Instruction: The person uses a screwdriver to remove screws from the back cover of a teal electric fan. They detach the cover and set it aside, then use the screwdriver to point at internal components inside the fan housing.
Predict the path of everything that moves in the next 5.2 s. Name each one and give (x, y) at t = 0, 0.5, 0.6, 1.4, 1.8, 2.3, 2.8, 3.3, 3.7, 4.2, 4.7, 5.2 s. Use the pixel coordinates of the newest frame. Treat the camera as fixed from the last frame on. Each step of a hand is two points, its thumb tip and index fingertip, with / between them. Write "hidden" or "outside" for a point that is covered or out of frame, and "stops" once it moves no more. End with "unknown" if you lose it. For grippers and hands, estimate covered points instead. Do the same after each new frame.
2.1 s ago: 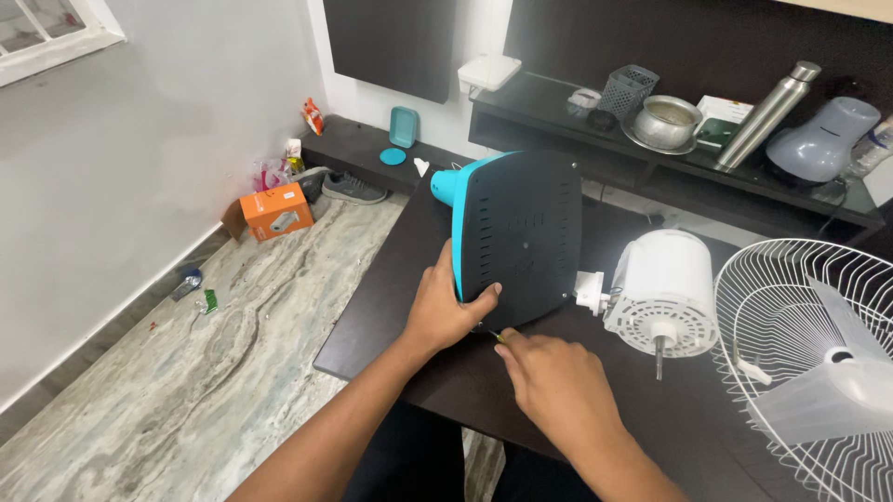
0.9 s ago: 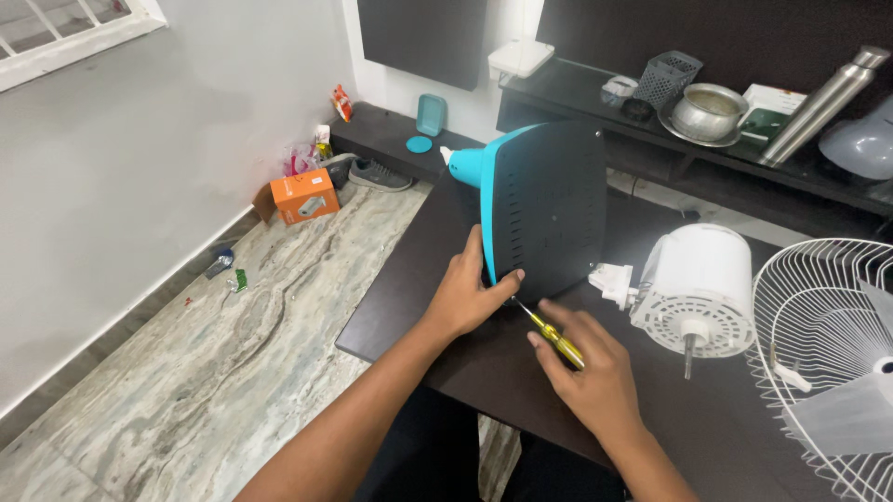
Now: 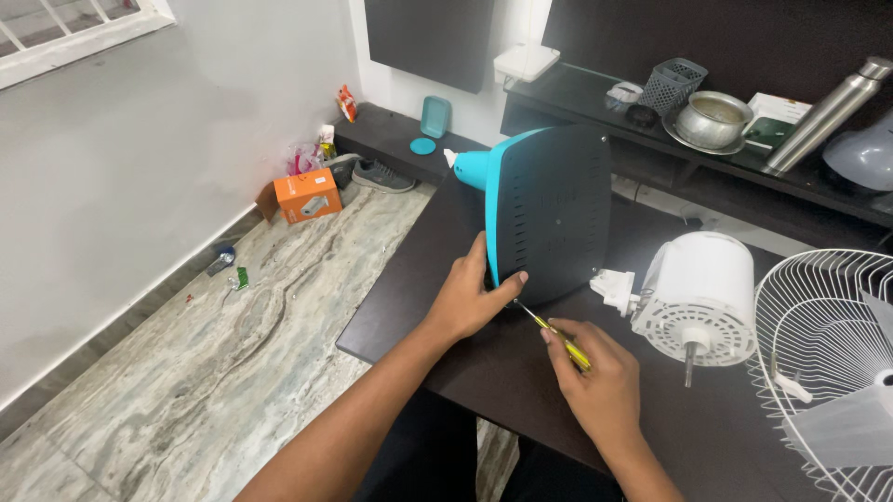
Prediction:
left hand: (523, 276)/(508, 241) (522, 276)/(506, 242) (522, 276)/(508, 240) (522, 273)/(508, 239) (522, 274)/(506, 248) (523, 274)/(507, 245) (522, 276)/(508, 244) (523, 274)/(508, 244) (523, 273)/(508, 244) (523, 272)/(507, 244) (514, 263)/(472, 218) (516, 322)/(524, 297)

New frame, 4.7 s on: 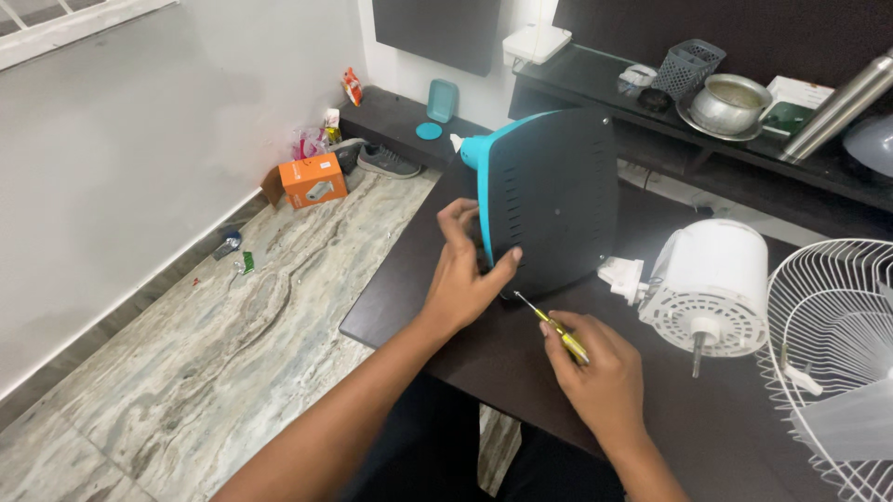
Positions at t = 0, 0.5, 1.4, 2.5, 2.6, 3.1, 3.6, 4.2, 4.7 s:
left hand: (516, 250)/(474, 204) (517, 311)/(526, 286) (516, 311)/(521, 296) stops

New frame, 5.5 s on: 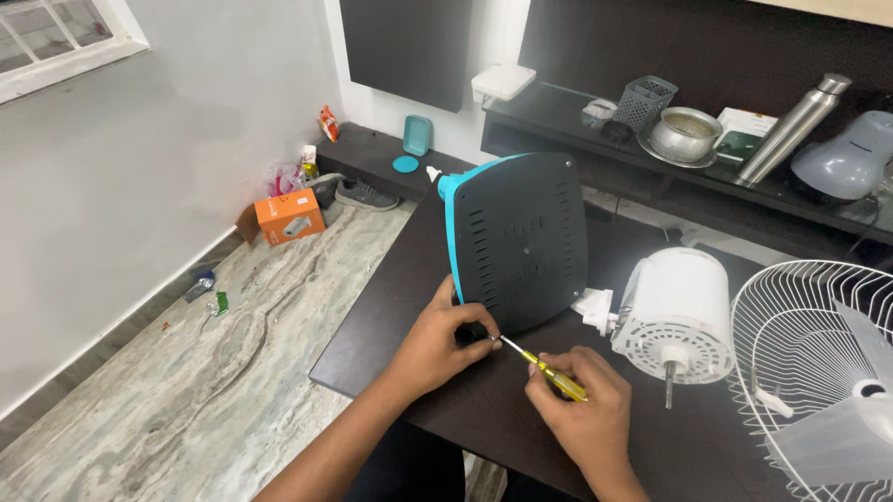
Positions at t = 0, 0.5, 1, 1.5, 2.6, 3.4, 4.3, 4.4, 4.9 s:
yellow-handled screwdriver: (548, 372) (577, 350) (567, 365) (587, 379) stops
small black rubber foot with screw: (483, 332) (477, 343) (469, 324) (595, 337) (796, 381) (765, 367) hidden hidden hidden
left hand: (497, 350)/(493, 334) (492, 355)/(483, 339) (482, 326)/(474, 314) (589, 351)/(599, 313) (672, 355)/(685, 333) (656, 348)/(668, 326) (725, 500)/(727, 472) outside/(726, 493) outside
right hand: (535, 366)/(546, 363) (564, 348)/(575, 337) (547, 358)/(557, 353) (598, 384)/(607, 347) (803, 375)/(790, 364) (754, 369)/(752, 360) (747, 357)/(755, 332) (748, 352)/(758, 323) (710, 371)/(712, 337)

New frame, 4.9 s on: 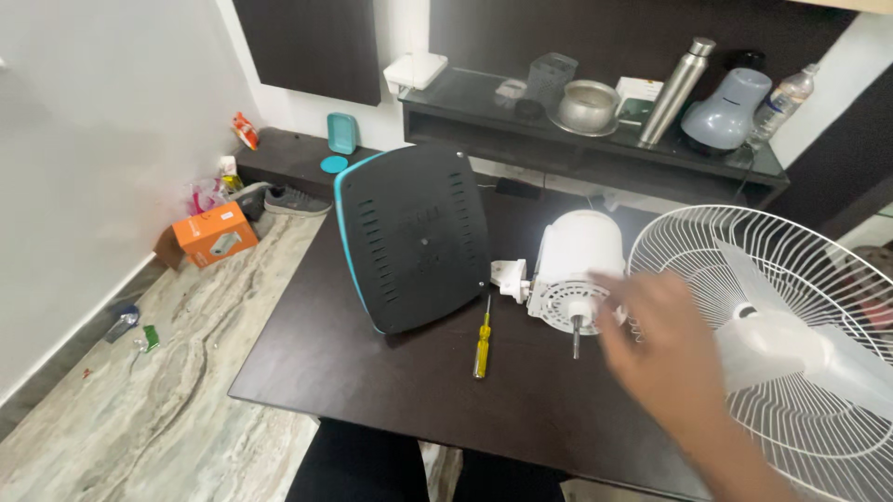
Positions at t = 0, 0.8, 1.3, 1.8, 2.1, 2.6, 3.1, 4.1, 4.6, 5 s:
teal fan base with black cover: (414, 237) (411, 217) (406, 193) (408, 202) (407, 203) (415, 206) stops
yellow-handled screwdriver: (483, 342) (486, 330) (452, 291) (470, 289) (470, 291) (472, 300) (466, 291) (463, 288) (467, 297) (461, 290)
left hand: (580, 458)/(574, 424) (398, 246)/(383, 220) (382, 213)/(384, 202) (379, 219)/(386, 206) (380, 218)/(386, 205) (388, 227)/(393, 212) stops
right hand: (595, 311)/(593, 281) (484, 345)/(491, 315) (459, 309)/(461, 288) (472, 299)/(476, 283) (472, 299)/(475, 283) (473, 300)/(482, 290) stops

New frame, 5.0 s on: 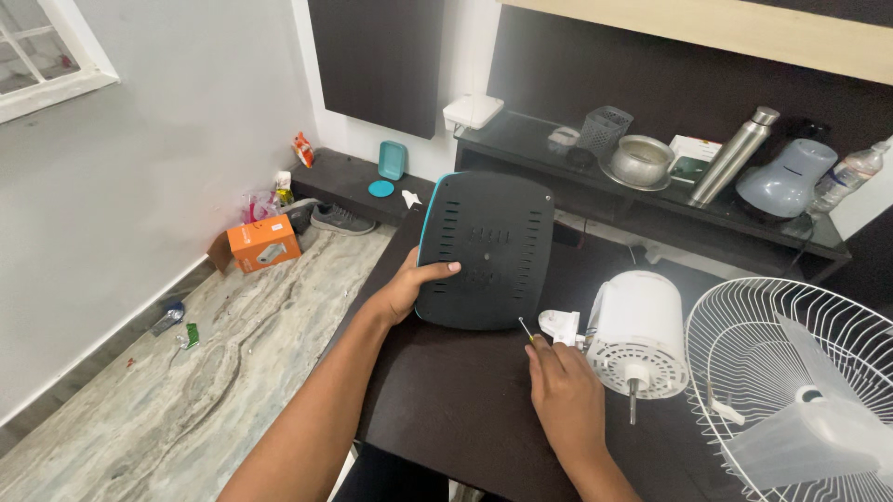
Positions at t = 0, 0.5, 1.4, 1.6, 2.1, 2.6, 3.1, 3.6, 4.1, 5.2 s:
teal fan base with black cover: (484, 251) (483, 251) (488, 252) (490, 254) (486, 253) (492, 257) (493, 258) (499, 262) (503, 264) (513, 246)
yellow-handled screwdriver: (533, 340) (530, 335) (534, 340) (530, 339) (532, 345) (530, 347) (544, 358) (548, 350) (543, 353) (544, 364)
left hand: (455, 267)/(458, 245) (453, 267)/(457, 244) (456, 267)/(446, 244) (458, 268)/(444, 242) (457, 270)/(445, 241) (460, 277)/(444, 243) (464, 275)/(454, 247) (465, 283)/(468, 250) (467, 280)/(471, 252) (465, 296)/(459, 233)
right hand: (530, 353)/(538, 340) (533, 354)/(539, 336) (534, 357)/(540, 343) (541, 367)/(537, 342) (533, 355)/(543, 355) (531, 360)/(539, 349) (543, 358)/(544, 355) (554, 354)/(541, 358) (544, 358)/(550, 368) (539, 370)/(545, 352)

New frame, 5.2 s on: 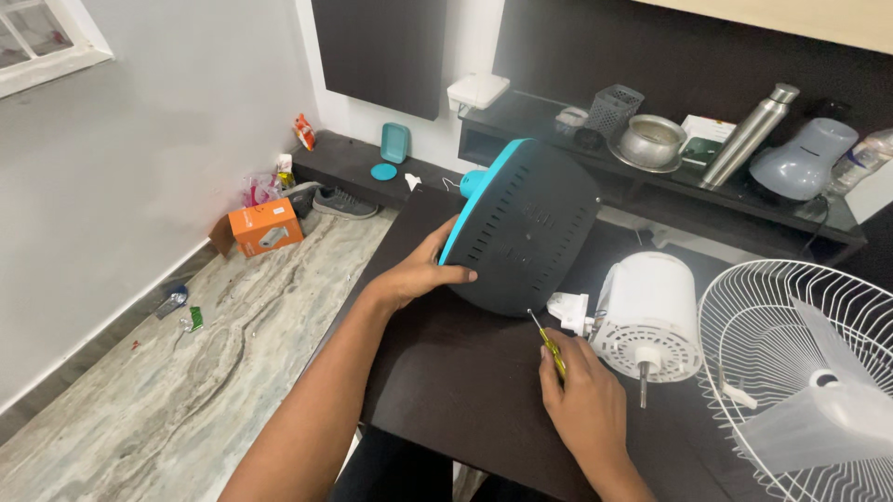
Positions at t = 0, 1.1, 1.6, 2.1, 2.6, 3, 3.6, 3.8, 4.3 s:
teal fan base with black cover: (520, 229) (532, 238) (534, 241) (532, 244) (530, 245) (530, 247) stops
yellow-handled screwdriver: (551, 349) (519, 337) (517, 341) (513, 345) (500, 341) (513, 350) stops
left hand: (472, 279)/(465, 216) (496, 280)/(483, 229) (493, 270)/(473, 238) (497, 273)/(478, 239) (497, 274)/(477, 239) (497, 276)/(481, 240) stops
right hand: (546, 354)/(552, 336) (516, 345)/(514, 326) (511, 344)/(515, 333) (503, 346)/(511, 329) (498, 354)/(504, 338) (503, 347)/(513, 347) (501, 352)/(512, 341) (506, 346)/(512, 345) (503, 360)/(508, 343)

